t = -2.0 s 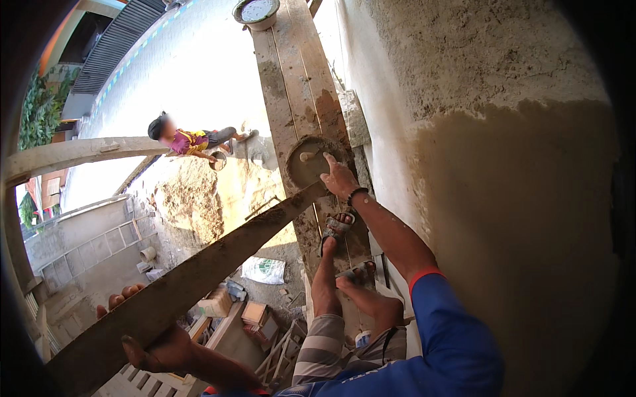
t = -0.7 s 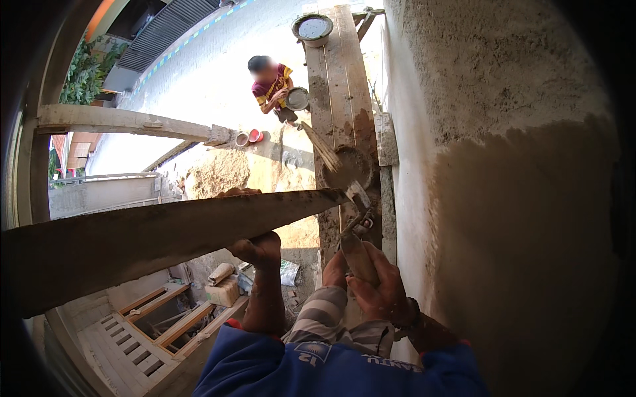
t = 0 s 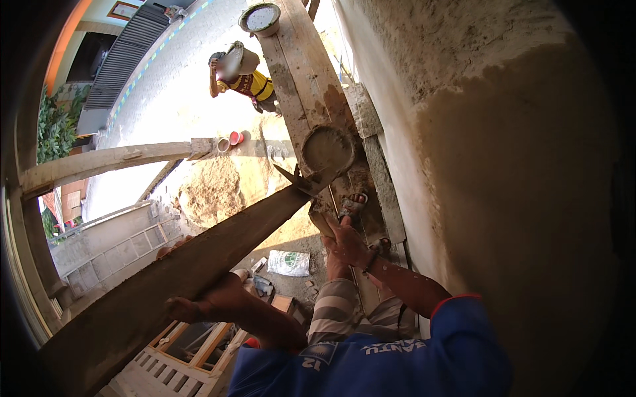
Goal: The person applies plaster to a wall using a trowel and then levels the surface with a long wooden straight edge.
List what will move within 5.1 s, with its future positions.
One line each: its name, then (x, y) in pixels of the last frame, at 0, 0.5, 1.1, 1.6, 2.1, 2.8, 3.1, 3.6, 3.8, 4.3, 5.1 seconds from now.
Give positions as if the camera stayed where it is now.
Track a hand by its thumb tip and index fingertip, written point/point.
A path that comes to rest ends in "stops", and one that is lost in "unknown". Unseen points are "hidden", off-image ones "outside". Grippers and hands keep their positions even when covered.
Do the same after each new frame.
long wooden straight edge: (199, 262) (205, 254) (247, 220) (252, 222) (340, 238) (532, 309) hidden hidden hidden hidden hidden
pointed metal trowel with wooden handle: (303, 189) (334, 160) (363, 162) (353, 184) (438, 271) outside hidden outside hidden hidden hidden
left hand: (170, 303)/(156, 258) (120, 359)/(112, 283) (112, 352)/(92, 287) (110, 337)/(113, 255) (153, 269)/(178, 200) (567, 238)/(582, 167) unknown
right hand: (323, 238)/(326, 211) (338, 195)/(343, 188) (357, 176)/(362, 173) (352, 202)/(361, 196) (424, 288)/(426, 288) outside outside outside outside unknown

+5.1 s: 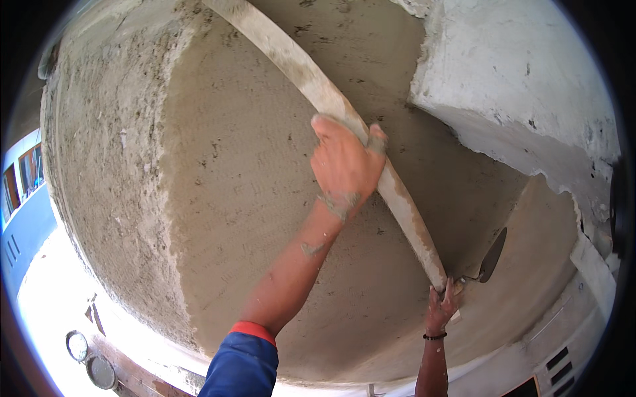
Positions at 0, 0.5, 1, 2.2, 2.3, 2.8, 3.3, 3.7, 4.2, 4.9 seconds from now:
long wooden straight edge: (348, 121) (372, 135) (382, 150) (403, 147) (392, 157) (396, 155) (318, 208) (332, 185) (412, 175) (268, 295)
pointed metal trowel with wooden handle: (489, 261) (476, 281) (452, 292) (437, 296) (430, 303) (424, 307) (404, 320) (425, 327) (481, 280) (408, 318)
left hand: (375, 132)/(335, 131) (405, 161)/(365, 153) (412, 177)/(373, 169) (418, 174)/(383, 155) (409, 199)/(375, 182) (414, 196)/(383, 177) (356, 242)/(322, 230) (368, 212)/(333, 200) (409, 116)/(363, 98) (250, 280)/(221, 283)
right hand: (434, 289)/(450, 277) (423, 304)/(442, 295) (407, 316)/(424, 306) (381, 323)/(398, 316) (375, 329)/(392, 322) (368, 329)/(387, 323) (355, 342)/(371, 335) (368, 333)/(383, 328) (417, 294)/(436, 288) (377, 339)/(381, 328)

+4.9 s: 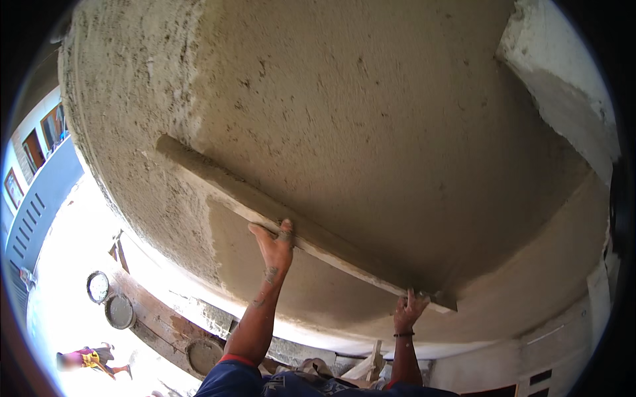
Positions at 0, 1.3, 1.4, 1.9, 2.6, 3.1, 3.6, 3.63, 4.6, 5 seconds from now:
long wooden straight edge: (303, 236) (210, 325) (199, 327) (207, 352) (229, 375) (225, 371) (232, 379) (233, 382) (129, 346) (94, 285)
pointed metal trowel with wooden handle: (437, 285) (369, 336) (362, 336) (295, 313) (251, 361) (196, 345) (168, 337) (170, 338) (253, 302) (275, 342)
left hand: (287, 219)/(254, 220) (226, 326)/(217, 325) (224, 330)/(214, 328) (218, 351)/(211, 347) (233, 379)/(226, 365) (254, 379)/(244, 359) (260, 386)/(249, 368) (261, 389)/(248, 371) (136, 344)/(127, 340) (112, 280)/(93, 284)
right hand: (403, 299)/(410, 289) (373, 364)/(367, 358) (370, 359)/(364, 353) (323, 337)/(318, 326) (278, 354)/(266, 351) (222, 340)/(210, 335) (201, 335)/(188, 330) (202, 336)/(190, 331) (279, 330)/(275, 320) (297, 360)/(296, 355)

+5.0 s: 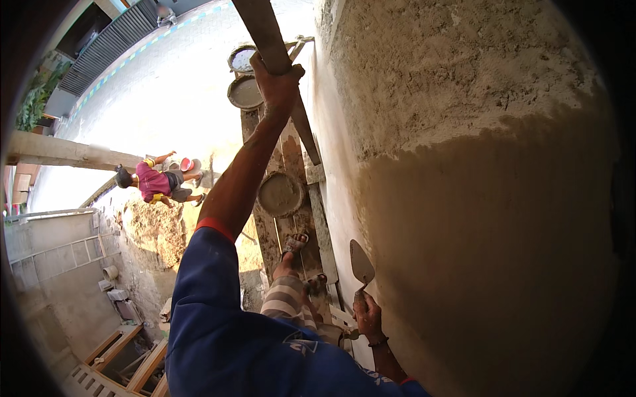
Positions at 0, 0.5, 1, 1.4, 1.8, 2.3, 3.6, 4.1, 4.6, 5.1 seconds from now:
long wooden straight edge: (273, 55) (319, 55) (357, 95) (370, 108) (354, 118) stops
pointed metal trowel with wooden handle: (362, 268) (369, 271) (374, 280) (382, 280) (375, 230) (316, 217) (363, 325) (366, 366) (352, 370) (347, 375)
left hand: (300, 69)/(269, 52) (323, 83)/(302, 62) (356, 110)/(347, 90) (372, 120)/(362, 98) (339, 159)/(317, 143) (243, 296)/(236, 294) (392, 305)/(399, 289) outside/(555, 385) unknown
right hand: (358, 301)/(358, 293) (362, 302)/(364, 296) (366, 308)/(366, 305) (375, 306)/(372, 306) (374, 266)/(380, 253) (301, 235)/(308, 224) (356, 337)/(355, 336) (351, 371)/(351, 371) (340, 373)/(336, 373) (333, 378)/(335, 377)

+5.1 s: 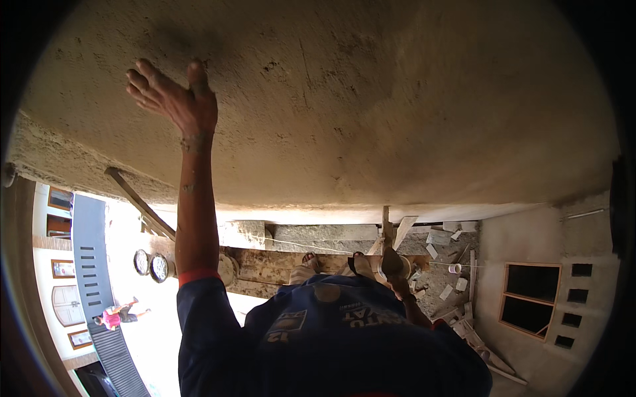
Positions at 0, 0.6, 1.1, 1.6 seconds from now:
pointed metal trowel with wooden handle: (392, 265) (403, 229) (350, 177) (400, 190)
left hand: (200, 69)/(150, 63) (298, 318)/(299, 322) (303, 326)/(303, 326) (304, 321)/(306, 321)
right hand: (386, 281)/(389, 279) (413, 247)/(414, 242) (371, 193)/(369, 185) (415, 213)/(415, 204)

